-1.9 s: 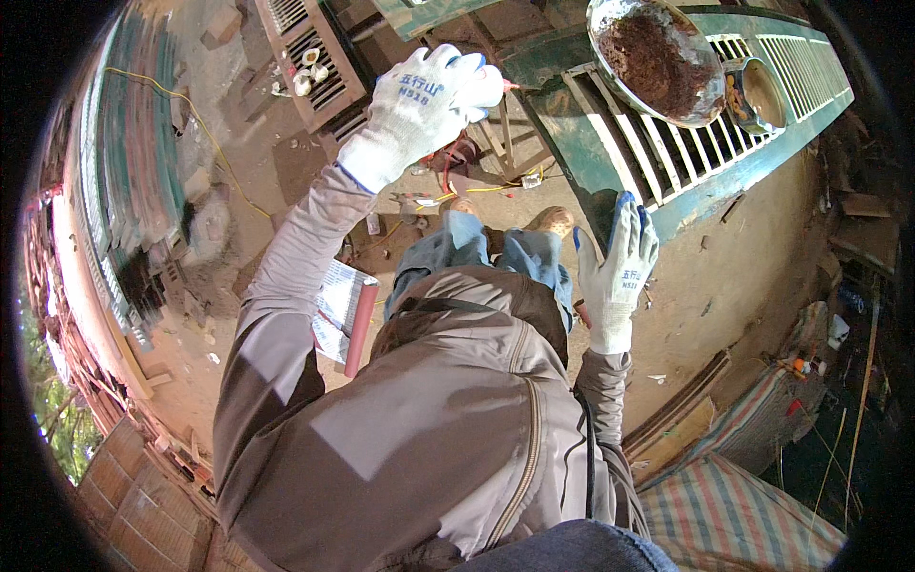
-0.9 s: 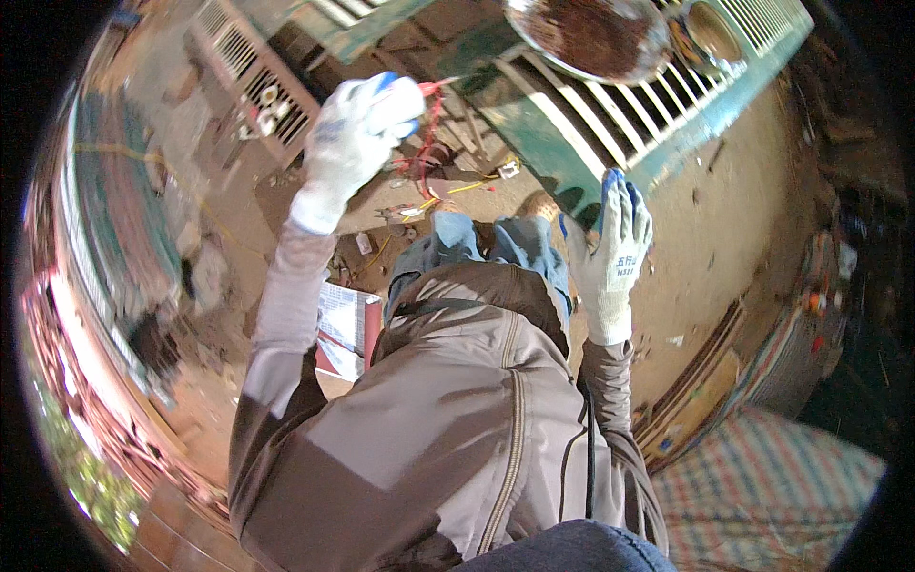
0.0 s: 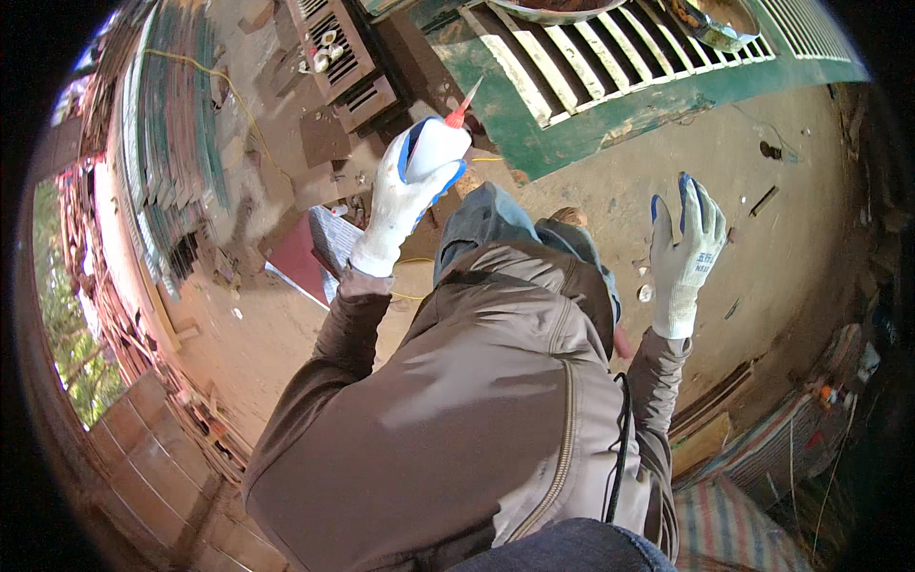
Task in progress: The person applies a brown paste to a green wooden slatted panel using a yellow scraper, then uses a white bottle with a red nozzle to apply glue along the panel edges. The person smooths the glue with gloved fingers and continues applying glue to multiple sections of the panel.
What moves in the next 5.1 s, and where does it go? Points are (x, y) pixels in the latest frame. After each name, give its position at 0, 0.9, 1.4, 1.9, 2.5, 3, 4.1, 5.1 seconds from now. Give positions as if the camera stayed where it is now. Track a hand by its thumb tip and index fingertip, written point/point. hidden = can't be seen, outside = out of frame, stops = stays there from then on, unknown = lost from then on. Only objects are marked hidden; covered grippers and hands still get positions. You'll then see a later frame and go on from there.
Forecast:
white glue bottle with red nozzle: (437, 147) (658, 188) (799, 229) (838, 195) (868, 187) (888, 179) hidden hidden
round tub of tan powder: (712, 20) (712, 20) (708, 5) outside hidden hidden hidden hidden
left hand: (454, 167)/(431, 127) (658, 216)/(654, 145) (714, 55)/(704, 24) (749, 37)/(742, 23) unknown
right hand: (657, 202)/(683, 176) (640, 211)/(679, 152) (783, 231)/(805, 215) (827, 194)/(840, 182) (862, 177)/(868, 182) unknown

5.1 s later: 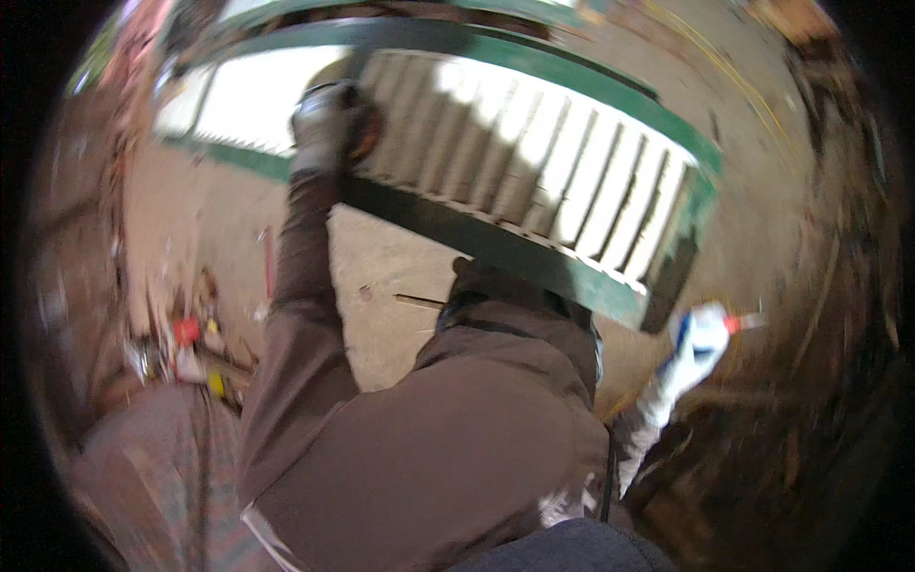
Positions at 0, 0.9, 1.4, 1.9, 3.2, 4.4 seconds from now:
white glue bottle with red nozzle: (706, 330) (690, 316) (703, 353) (699, 358) (691, 351) (683, 354)
round tub of tan powder: (343, 123) (311, 129) (343, 133) stops
left hand: (362, 104)/(355, 95) (304, 103)/(295, 104) (637, 290)/(656, 290) (625, 311)/(648, 267) (619, 334)/(660, 295) (613, 327)/(649, 282)
right hand: (688, 319)/(711, 314) (684, 297)/(699, 308) (704, 336)/(716, 346) (703, 342)/(708, 345) (684, 334)/(705, 344) (673, 337)/(699, 347)

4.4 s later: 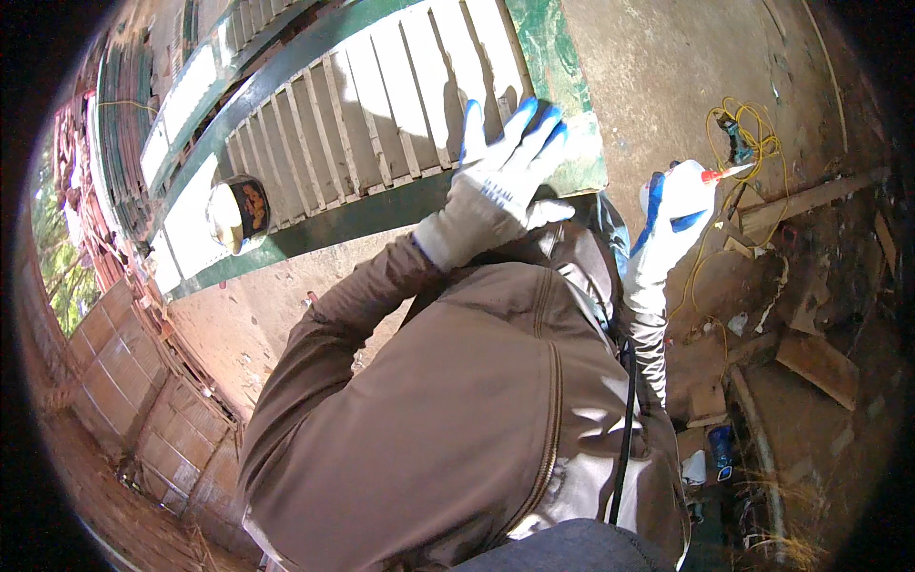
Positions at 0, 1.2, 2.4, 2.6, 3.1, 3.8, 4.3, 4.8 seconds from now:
white glue bottle with red nozzle: (682, 192) (685, 239) (615, 280) (619, 276) (618, 276) (610, 228) (606, 221) (637, 227)
left hand: (566, 208)/(568, 135) (565, 207)/(596, 143) (449, 173)/(457, 125) (431, 156)/(439, 112) (420, 142)/(429, 103) (399, 135)/(412, 100) (387, 136)/(392, 102) (260, 167)/(225, 160)
right hand: (653, 179)/(701, 173) (660, 229)/(697, 221) (597, 279)/(648, 250) (598, 276)/(650, 249) (600, 275)/(651, 248) (595, 235)/(646, 201) (588, 226)/(635, 188) (618, 226)/(667, 194)

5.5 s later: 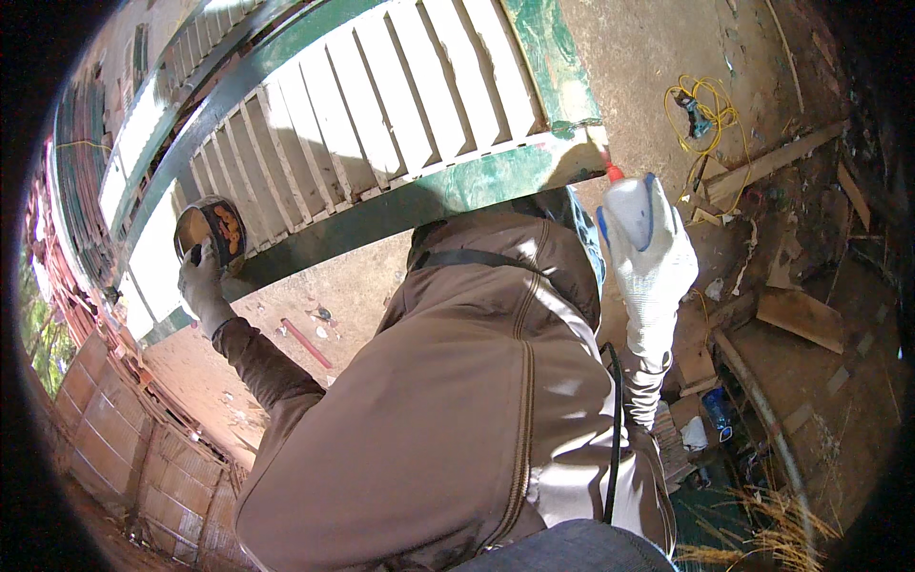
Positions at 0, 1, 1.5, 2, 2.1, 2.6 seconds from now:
white glue bottle with red nozzle: (629, 210) (663, 186) (681, 161) (678, 168) (685, 174) (700, 184)
left hand: (206, 240)/(195, 250) (211, 209)/(207, 207) (222, 196)/(215, 194) (196, 201)/(198, 206) (206, 155)/(208, 158) outside
right hand: (610, 211)/(655, 177) (646, 189)/(691, 165) (657, 162)/(696, 139) (651, 166)/(698, 140) (659, 170)/(705, 148) (678, 179)/(719, 162)

